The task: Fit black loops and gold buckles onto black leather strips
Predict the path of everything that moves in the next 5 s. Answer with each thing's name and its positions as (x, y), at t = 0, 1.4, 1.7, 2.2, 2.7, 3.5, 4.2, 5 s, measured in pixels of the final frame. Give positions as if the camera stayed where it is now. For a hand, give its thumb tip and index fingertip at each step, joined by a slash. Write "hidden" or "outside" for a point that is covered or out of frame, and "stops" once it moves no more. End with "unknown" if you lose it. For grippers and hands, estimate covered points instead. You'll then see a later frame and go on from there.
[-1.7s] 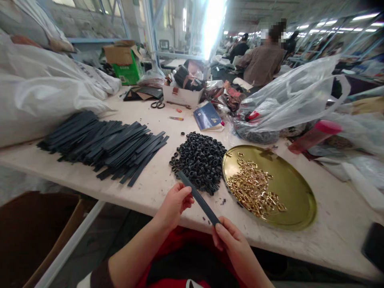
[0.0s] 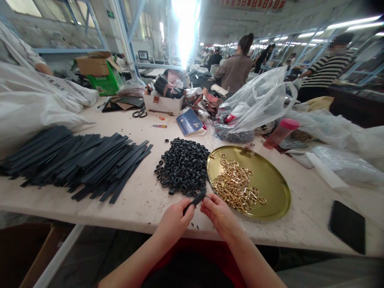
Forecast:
black leather strip: (191, 206) (196, 200) (201, 202) (203, 199) (203, 200) (193, 202) (196, 201) (197, 206)
gold buckle: hidden (227, 183) (212, 197) (200, 199) (199, 204) hidden hidden (194, 202)
small black loop: hidden hidden hidden hidden hidden (203, 192) (205, 198) (201, 205)
left hand: (193, 207)/(194, 215) (197, 203)/(197, 209) (201, 203)/(200, 211) (205, 205)/(202, 211) (204, 207)/(200, 213) (193, 208)/(192, 213) (199, 203)/(200, 209) (200, 207)/(198, 204)
right hand: (205, 199)/(207, 202) (228, 183)/(228, 186) (213, 195)/(215, 199) (205, 201)/(205, 204) (207, 199)/(205, 208) (206, 194)/(202, 196) (209, 195)/(208, 200) (216, 194)/(203, 202)

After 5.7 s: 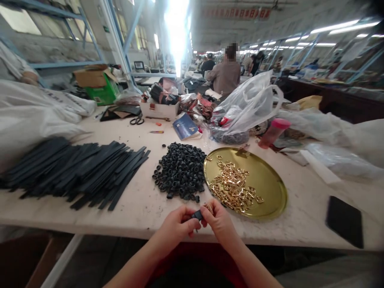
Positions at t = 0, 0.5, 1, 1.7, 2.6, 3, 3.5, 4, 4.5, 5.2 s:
black leather strip: (196, 216) (193, 222) (194, 226) (194, 230) (192, 220) (193, 220) (193, 221) (188, 215) (180, 209) (169, 207)
black leather strip: hidden hidden hidden hidden hidden hidden hidden hidden (124, 163) (178, 219)
small black loop: (199, 215) (196, 221) (196, 226) (196, 230) (193, 220) (194, 219) (194, 220) (190, 215) (191, 209) (193, 208)
left hand: (202, 221)/(200, 219) (195, 226)/(196, 222) (198, 226)/(198, 226) (193, 230)/(191, 247) (189, 223)/(188, 237) (191, 220)/(188, 234) (190, 223)/(187, 236) (186, 215)/(183, 220) (129, 169)/(126, 169) (167, 208)/(167, 209)
right hand: (201, 206)/(207, 212) (198, 215)/(199, 219) (199, 222)/(201, 224) (200, 228)/(200, 231) (200, 218)/(196, 215) (200, 218)/(196, 214) (200, 221)/(195, 215) (194, 214)/(192, 210) (197, 210)/(198, 202) (188, 234)/(193, 244)

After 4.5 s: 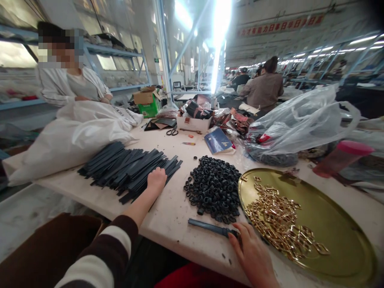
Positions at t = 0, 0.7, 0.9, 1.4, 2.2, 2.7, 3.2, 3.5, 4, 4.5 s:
black leather strip: (163, 170) (215, 240) (217, 260) (220, 252) (234, 230) (226, 221) (231, 224) stops
gold buckle: hidden hidden hidden hidden hidden hidden hidden hidden (255, 205) (248, 213)
small black loop: hidden hidden hidden (234, 215) (242, 228) hidden hidden hidden hidden hidden
left hand: (166, 175)/(164, 175) (204, 225)/(203, 225) (216, 233)/(214, 231) (219, 231)/(218, 227) (236, 239)/(237, 230) (232, 222)/(228, 229) (236, 226)/(232, 233) (235, 227)/(232, 233) (236, 227)/(233, 235) (242, 217)/(239, 223)
right hand: (232, 235)/(233, 227) (225, 262)/(229, 276) (229, 239)/(230, 251) (234, 217)/(235, 221) (235, 234)/(236, 221) (251, 203)/(251, 205) (256, 209)/(255, 210) (260, 201)/(259, 202) (260, 215)/(259, 211) (250, 212)/(244, 204)

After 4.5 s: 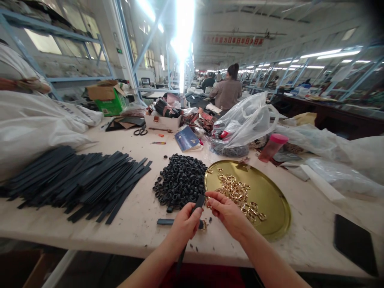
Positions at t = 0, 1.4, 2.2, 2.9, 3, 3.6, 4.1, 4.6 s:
black leather strip: (192, 218) (194, 226) (198, 226) (199, 228) (199, 226) (197, 231) (198, 228) (186, 218)
gold buckle: (208, 202) (195, 223) (194, 229) (195, 229) (195, 230) (195, 231) (193, 229) hidden
left hand: (203, 208)/(201, 214) (197, 231)/(199, 231) (197, 232)/(195, 240) (197, 233)/(194, 242) (197, 234)/(195, 244) (196, 235)/(192, 245) (197, 235)/(190, 239) (188, 222)/(188, 228)
right hand: (209, 201)/(206, 195) (197, 223)/(200, 226) (195, 230)/(196, 230) (197, 230)/(199, 230) (199, 228)/(197, 230) (197, 229)/(199, 234) (199, 230)/(197, 236) (204, 204)/(203, 207)

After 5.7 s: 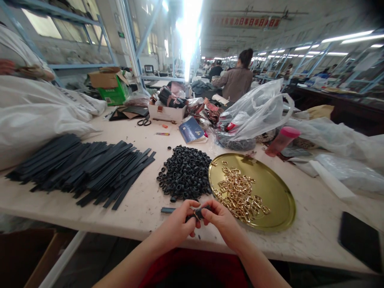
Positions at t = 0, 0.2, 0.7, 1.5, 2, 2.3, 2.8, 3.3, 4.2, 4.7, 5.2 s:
black leather strip: (194, 214) (198, 215) (189, 225) (193, 235) (197, 238) (190, 216) (178, 217) (168, 217) stops
black leather strip: hidden hidden hidden hidden hidden hidden (135, 165) (182, 217) (173, 198) (166, 234) (168, 234)
gold buckle: (197, 214) (194, 212) (199, 219) (209, 231) (212, 232) (212, 228) (210, 222) (209, 217) stops
small black loop: hidden hidden hidden (196, 234) (200, 235) (195, 214) (194, 216) (198, 217) hidden hidden hidden
small black loop: hidden hidden hidden hidden hidden hidden hidden (204, 189) (209, 206) (200, 212) (199, 218)
left hand: (196, 220)/(200, 209) (197, 217)/(196, 209) (196, 230)/(202, 222) (196, 239)/(201, 228) (197, 236)/(199, 243) (194, 219)/(189, 220) (140, 172)/(138, 172) (185, 204)/(183, 202) (181, 193)/(177, 191) (195, 216)/(194, 216) (200, 223)/(199, 215)
right hand: (203, 211)/(202, 211) (210, 203)/(202, 213) (203, 213)/(207, 222) (200, 227)/(199, 230) (206, 228)/(199, 225) (199, 220)/(202, 211) (198, 219)/(199, 205) (205, 192)/(205, 192) (211, 205)/(211, 208) (209, 209)/(205, 210) (206, 213)/(203, 209)

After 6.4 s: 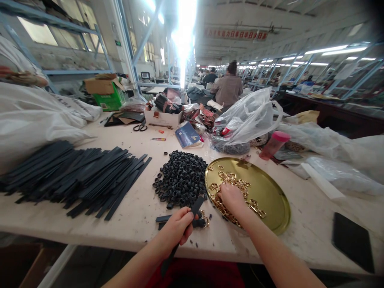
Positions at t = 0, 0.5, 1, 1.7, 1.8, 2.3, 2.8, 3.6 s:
black leather strip: (183, 228) (186, 227) (196, 217) (196, 228) (197, 225) (187, 211) (192, 213) (192, 222)
gold buckle: (220, 193) (207, 199) (194, 219) (195, 229) (192, 225) hidden hidden (189, 219)
small black loop: hidden hidden hidden hidden hidden (206, 196) (198, 209) (195, 221)
left hand: (194, 213)/(196, 220) (196, 216)/(198, 225) (198, 222)/(198, 229) (199, 234)/(195, 243) (198, 230)/(191, 239) (190, 214)/(188, 219) (191, 214)/(191, 224) (191, 224)/(194, 218)
right hand: (220, 193)/(222, 193) (209, 199)/(208, 198) (199, 221)/(200, 222) (196, 229)/(199, 232) (194, 229)/(199, 232) (208, 195)/(207, 197) (197, 204)/(197, 212) (206, 213)/(199, 224)

